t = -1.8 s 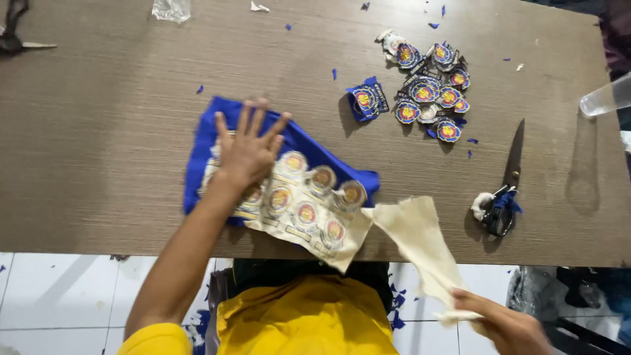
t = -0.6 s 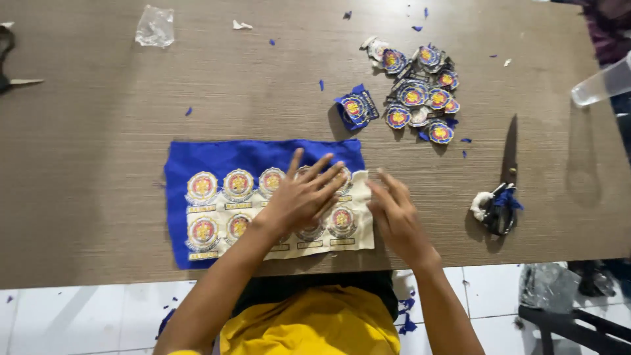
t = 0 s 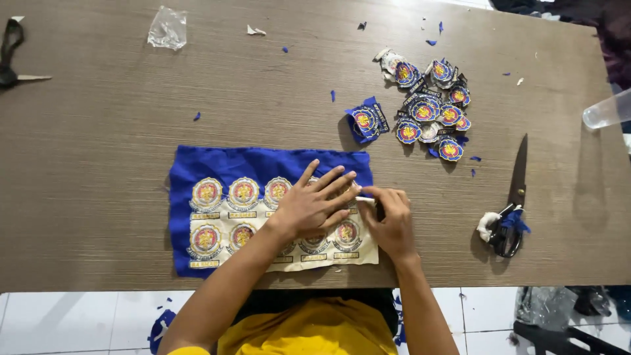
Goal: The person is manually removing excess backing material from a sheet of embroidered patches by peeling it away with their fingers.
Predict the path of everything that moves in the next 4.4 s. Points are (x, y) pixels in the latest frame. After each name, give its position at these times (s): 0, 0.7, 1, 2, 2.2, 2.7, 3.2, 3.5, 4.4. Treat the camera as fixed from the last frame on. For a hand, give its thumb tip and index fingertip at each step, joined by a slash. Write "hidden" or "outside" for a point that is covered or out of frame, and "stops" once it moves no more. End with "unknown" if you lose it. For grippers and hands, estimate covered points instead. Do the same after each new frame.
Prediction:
blue fabric sheet with embroidered patches: (273, 209) (272, 211) (273, 211) (273, 211) (272, 211) (270, 207) (274, 211) (274, 212) (286, 220)
narrow cream backing strip: (366, 200) (364, 223) (363, 217) (358, 230) (357, 236) (374, 274) (372, 248) (377, 256) (370, 327)
left hand: (349, 214)/(361, 189) (347, 209)/(361, 187) (346, 211)/(364, 191) (347, 208)/(361, 185) (347, 206)/(361, 185) (349, 195)/(360, 172) (367, 220)/(382, 194) (368, 219)/(380, 201) (366, 186)/(369, 163)
right hand: (360, 204)/(364, 194) (362, 221)/(360, 216) (365, 217)/(359, 206) (349, 220)/(351, 213) (350, 222)/(350, 216) (351, 257)/(352, 256) (378, 237)/(373, 228) (379, 243)/(373, 240) (368, 321)/(357, 320)

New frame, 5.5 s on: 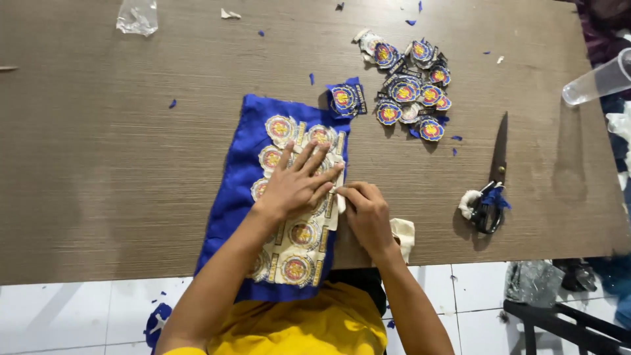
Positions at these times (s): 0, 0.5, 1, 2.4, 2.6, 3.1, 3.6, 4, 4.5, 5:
blue fabric sheet with embroidered patches: (279, 197) (276, 193) (274, 192) (280, 200) (283, 201) (297, 211) (289, 210) (283, 213) (276, 212) (278, 212)
left hand: (336, 186)/(342, 169) (333, 190)/(343, 170) (323, 235)/(327, 225) (306, 232)/(295, 197) (305, 237)/(298, 201) (294, 222)/(298, 194) (294, 186)/(300, 162) (297, 186)/(307, 162) (276, 179)/(284, 138) (299, 176)/(297, 145)
right hand: (342, 199)/(336, 190) outside/(342, 347) (336, 221)/(326, 213) (312, 219)/(312, 218) (352, 183)/(352, 189) (314, 196)/(305, 187) (301, 196)/(303, 196) (331, 203)/(334, 206) (303, 194)/(290, 171) (297, 195)/(299, 197)

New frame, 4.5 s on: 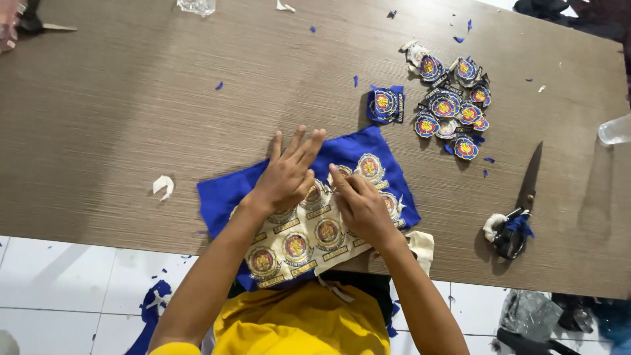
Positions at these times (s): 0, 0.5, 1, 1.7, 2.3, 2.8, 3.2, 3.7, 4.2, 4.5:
blue fabric sheet with embroidered patches: (308, 207) (309, 207) (309, 206) (307, 206) (311, 201) (308, 199) (308, 195) (306, 189) (304, 185) (305, 183)
small cream backing scrap: hidden hidden hidden hidden hidden hidden (335, 274) (420, 156) (422, 144) (422, 144)
left hand: (311, 175)/(326, 135) (335, 174)/(336, 144) (335, 175)/(338, 142) (348, 174)/(343, 145) (354, 175)/(358, 145) (360, 190)/(364, 159) (362, 177)/(366, 150) (356, 162)/(365, 133) (361, 154)/(367, 132) (368, 168)/(377, 136)
right hand: (336, 193)/(328, 169) (329, 193)/(330, 196) (356, 272)/(371, 277) (345, 229)/(339, 231) (337, 220)/(342, 199) (335, 222)/(334, 216) (347, 257)/(336, 269) (399, 202)/(412, 173) (357, 206)/(356, 208) (366, 218)/(365, 204)

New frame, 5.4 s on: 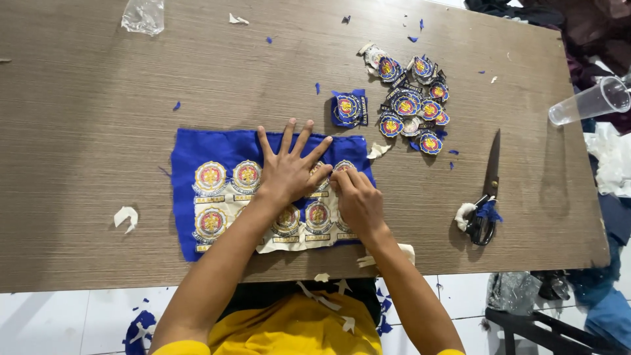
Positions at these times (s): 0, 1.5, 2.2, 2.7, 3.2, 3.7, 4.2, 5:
blue fabric sheet with embroidered patches: (273, 192) (274, 185) (271, 184) (268, 180) (265, 175) stops
left hand: (333, 167)/(330, 139) (349, 164)/(356, 140) (352, 173)/(354, 147) (330, 143)/(332, 114) (315, 167)/(307, 141) (314, 165)/(307, 141) (314, 227)/(309, 184) (332, 251)/(314, 181)
right hand: (331, 181)/(334, 182) (336, 192)/(337, 176) (325, 198)/(332, 202) (348, 238)/(346, 210) (308, 194)/(313, 191) (332, 211)/(329, 212) (322, 214)/(314, 210) (329, 199)/(323, 194)

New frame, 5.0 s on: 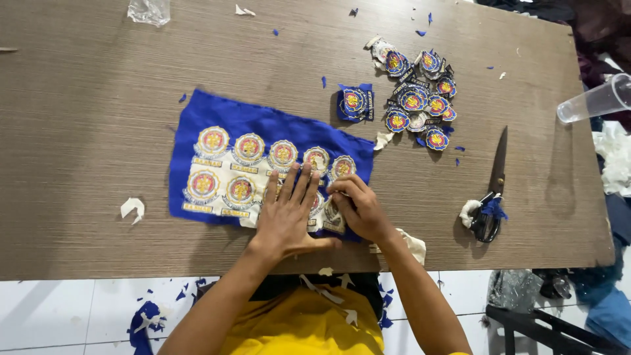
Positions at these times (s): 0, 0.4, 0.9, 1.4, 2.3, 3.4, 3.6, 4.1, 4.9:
blue fabric sheet with embroidered patches: (271, 168) (273, 167) (274, 165) (269, 180) (273, 183) stops
forked cream backing scrap: hidden hidden (354, 188) (418, 181) stops
left hand: (337, 246)/(320, 176) (328, 227)/(319, 174) (330, 232)/(319, 173) (341, 236)/(309, 171) (313, 202)/(315, 166) (315, 203)/(316, 166) (314, 203)/(314, 166) (316, 208)/(314, 162) (318, 208)/(314, 162)
right hand: (334, 194)/(328, 189) (325, 210)/(320, 207) (365, 176)/(360, 181) (364, 189)/(367, 174) (323, 193)/(322, 194) (324, 177)/(325, 175) (323, 183)/(319, 180) (314, 179)/(318, 176) (386, 162)/(380, 153)

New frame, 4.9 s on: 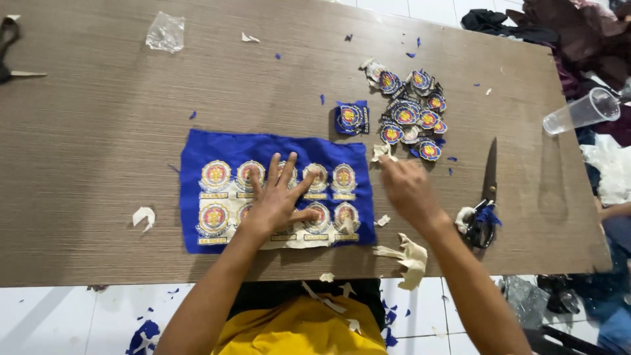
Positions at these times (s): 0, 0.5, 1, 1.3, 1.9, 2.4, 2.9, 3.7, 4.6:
blue fabric sheet with embroidered patches: (277, 192) (275, 193) (276, 193) (275, 191) (277, 188) (282, 186) (281, 188) (301, 192) (312, 203)
left hand: (319, 215)/(315, 173) (330, 226)/(328, 199) (327, 236)/(318, 177) (329, 251)/(324, 186) (326, 271)/(325, 186) (326, 240)/(334, 202) (248, 186)/(256, 161) (151, 191)/(120, 166) (262, 269)/(271, 242)
right hand: (383, 172)/(377, 164) (366, 234)/(361, 231) (329, 220)/(326, 211) (331, 225)/(330, 225) (349, 235)/(348, 240) (328, 229)/(337, 194) (329, 230)/(335, 194) (349, 236)/(353, 200) (278, 251)/(291, 235)

